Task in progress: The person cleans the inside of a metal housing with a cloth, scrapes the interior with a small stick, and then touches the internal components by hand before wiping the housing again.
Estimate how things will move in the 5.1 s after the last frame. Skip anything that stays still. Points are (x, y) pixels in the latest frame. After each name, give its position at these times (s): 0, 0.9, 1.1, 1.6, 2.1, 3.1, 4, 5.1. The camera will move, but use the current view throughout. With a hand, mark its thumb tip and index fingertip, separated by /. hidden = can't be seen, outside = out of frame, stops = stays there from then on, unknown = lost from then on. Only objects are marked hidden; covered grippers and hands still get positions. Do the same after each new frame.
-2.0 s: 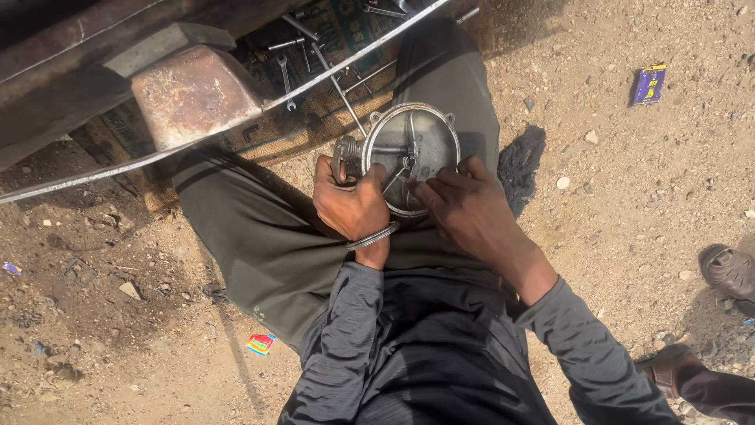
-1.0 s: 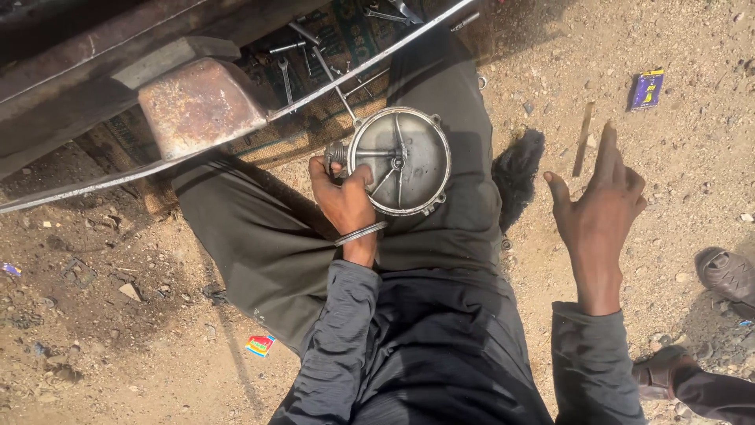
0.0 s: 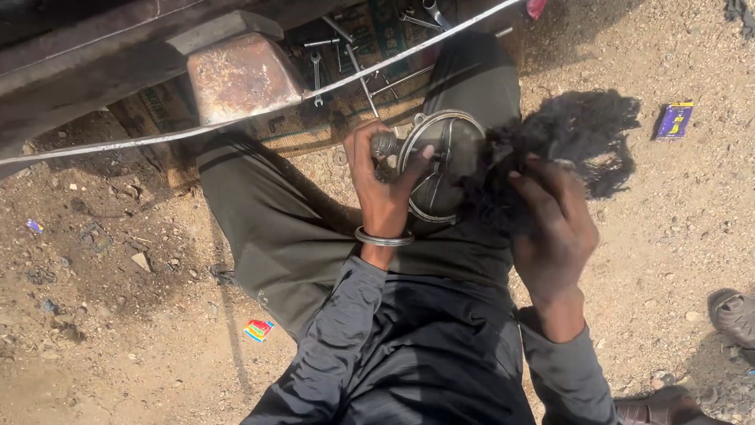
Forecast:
round metal housing: (439, 165) (434, 157) (431, 160) (429, 143) (475, 157) (428, 190) (439, 177) (435, 175)
dark frayed cloth: (531, 171) (482, 170) (466, 170) (438, 193) (446, 264) (407, 188) (481, 161) (458, 257)
left hand: (429, 156)/(391, 133) (417, 150)/(395, 141) (412, 152)/(397, 151) (437, 138)/(402, 126) (474, 137)/(446, 112) (401, 128)/(416, 134) (397, 147)/(408, 149) (364, 135)/(391, 145)
right hand: (516, 201)/(515, 170) (464, 230)/(444, 217) (459, 246)/(443, 231) (484, 211)/(461, 194) (490, 208)/(486, 179) (434, 155)/(437, 127) (462, 137)/(461, 120) (479, 276)/(462, 251)

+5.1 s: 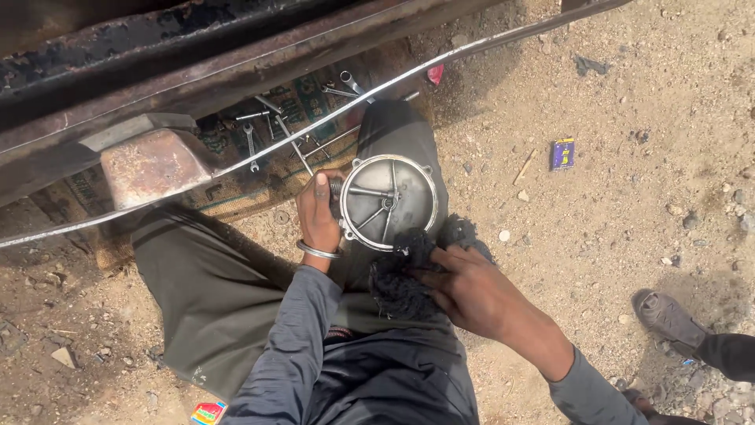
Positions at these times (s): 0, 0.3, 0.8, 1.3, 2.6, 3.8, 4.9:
round metal housing: (388, 203) (387, 194) (393, 199) (402, 216) (397, 224) (393, 219) (382, 245)
dark frayed cloth: (410, 277) (479, 290) (456, 281) (405, 161) (445, 215) (444, 217) (443, 240)
left hand: (315, 174)/(344, 180) (358, 177)/(356, 175) (369, 183)/(360, 180) (377, 193)/(358, 190) (377, 209)/(362, 201) (358, 213)/(349, 209) (370, 239)/(367, 211)
right hand: (440, 293)/(421, 272) (493, 289)/(492, 286) (442, 304)/(473, 253) (426, 189)/(433, 153) (436, 256)/(432, 212) (396, 236)/(393, 205) (442, 276)/(442, 238)

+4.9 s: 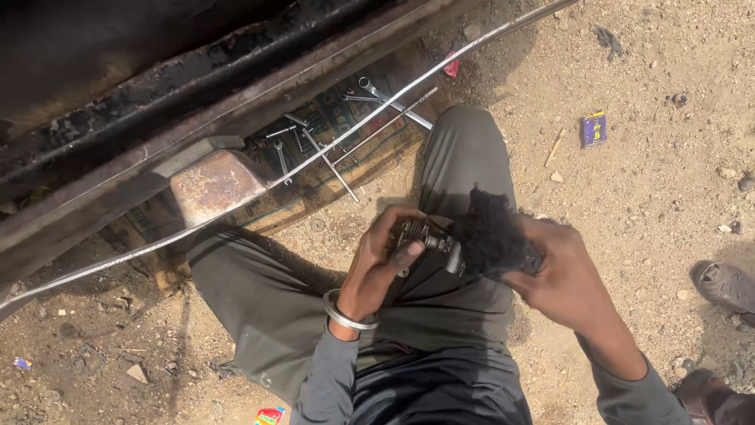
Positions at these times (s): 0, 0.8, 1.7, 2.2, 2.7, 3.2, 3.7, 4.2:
round metal housing: (434, 244) (449, 236) (441, 233) (441, 231) (446, 250) (459, 266) (481, 285) (472, 274)
dark frayed cloth: (491, 236) (490, 260) (549, 249) (487, 261) (486, 220) (525, 262) (506, 229) (516, 243)
left hand: (424, 238)/(415, 212) (402, 217)/(410, 213) (391, 210)/(409, 209) (384, 210)/(395, 206) (410, 253)/(403, 205) (476, 289)/(452, 210) (512, 313)/(461, 223) (491, 300)/(449, 214)
right hand: (493, 272)/(489, 234) (458, 323)/(449, 307) (565, 252)/(560, 236) (487, 301)/(486, 274) (507, 227)/(505, 202) (537, 306)/(534, 263) (486, 261)/(518, 225) (499, 302)/(506, 258)

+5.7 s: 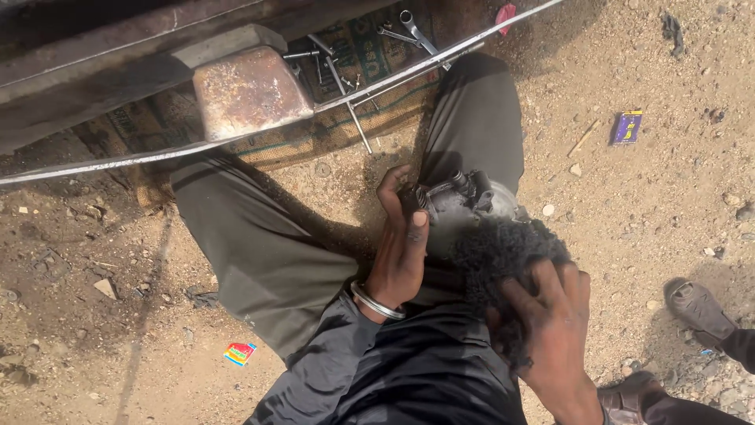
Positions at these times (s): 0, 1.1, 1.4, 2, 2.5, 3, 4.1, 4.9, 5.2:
round metal housing: (462, 213) (497, 217) (468, 214) (483, 227) (473, 213) (458, 196) (456, 207) (485, 211) (452, 236)
dark frayed cloth: (507, 266) (691, 225) (521, 198) (530, 187) (515, 175) (522, 146) (502, 268) (486, 267) (653, 336)
left hand: (419, 213)/(408, 166) (496, 245)/(464, 176) (495, 233)/(453, 168) (510, 242)/(462, 181) (508, 226)/(451, 167) (472, 193)/(458, 145) (425, 186)/(437, 188) (439, 224)/(460, 220) (412, 226)/(424, 219)
right hand: (491, 319)/(502, 278) (659, 261)/(680, 207) (548, 245)/(540, 196) (521, 240)/(535, 188) (495, 194)/(544, 166) (526, 134)/(553, 106) (507, 327)/(472, 257) (495, 306)/(481, 268) (692, 336)/(709, 304)

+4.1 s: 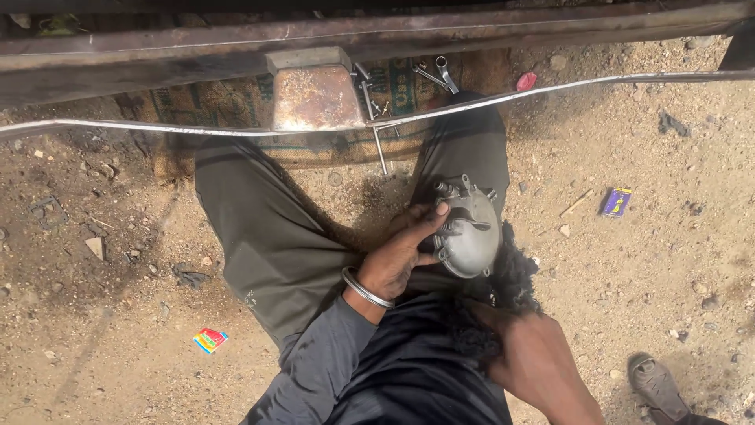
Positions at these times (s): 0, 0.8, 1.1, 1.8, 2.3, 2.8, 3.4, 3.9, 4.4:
round metal housing: (467, 231) (494, 239) (458, 258) (450, 292) (432, 338) (428, 315) (425, 299) (422, 292) (424, 279)
dark frayed cloth: (501, 295) (487, 290) (635, 382) (635, 214) (538, 132) (520, 124) stops
left hand: (442, 207)/(451, 212) (450, 245)/(468, 244) (423, 242)/(434, 238) (404, 308)/(414, 239) (437, 243)/(449, 259) (413, 209)/(428, 243) (417, 209)/(429, 228) (417, 213)/(427, 219) (418, 204)/(430, 203)
right hand: (498, 353)/(474, 281) (491, 329)/(483, 291) (672, 390)/(692, 362) (647, 230)/(675, 200) (538, 171)/(560, 152) (626, 108)/(659, 66) (611, 57)/(600, 8) (682, 55)/outside (496, 295)/(500, 227)

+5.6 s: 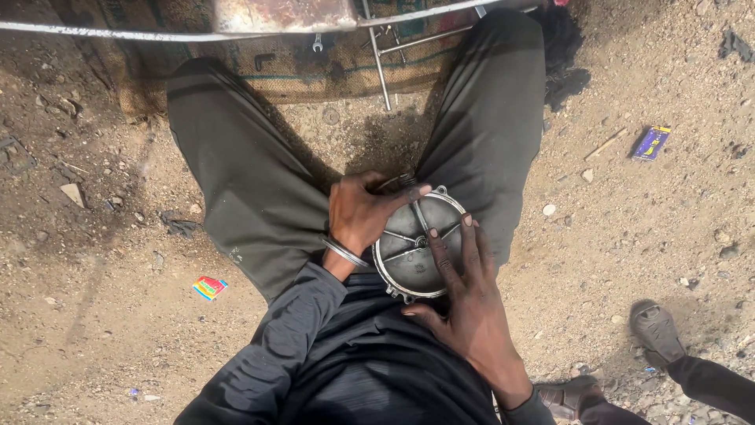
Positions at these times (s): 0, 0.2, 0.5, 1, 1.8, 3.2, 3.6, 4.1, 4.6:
left hand: (424, 192)/(397, 196) (424, 187)/(394, 191) (425, 192)/(408, 176) (413, 164)/(410, 175) (414, 172)/(415, 172) stops
right hand: (400, 314)/(430, 235) (402, 310)/(427, 234) (405, 301)/(435, 227) (406, 292)/(418, 233) (409, 285)/(417, 241) (425, 279)/(440, 242) (421, 274)/(439, 238) (425, 274)/(429, 243) (414, 288)/(431, 240)

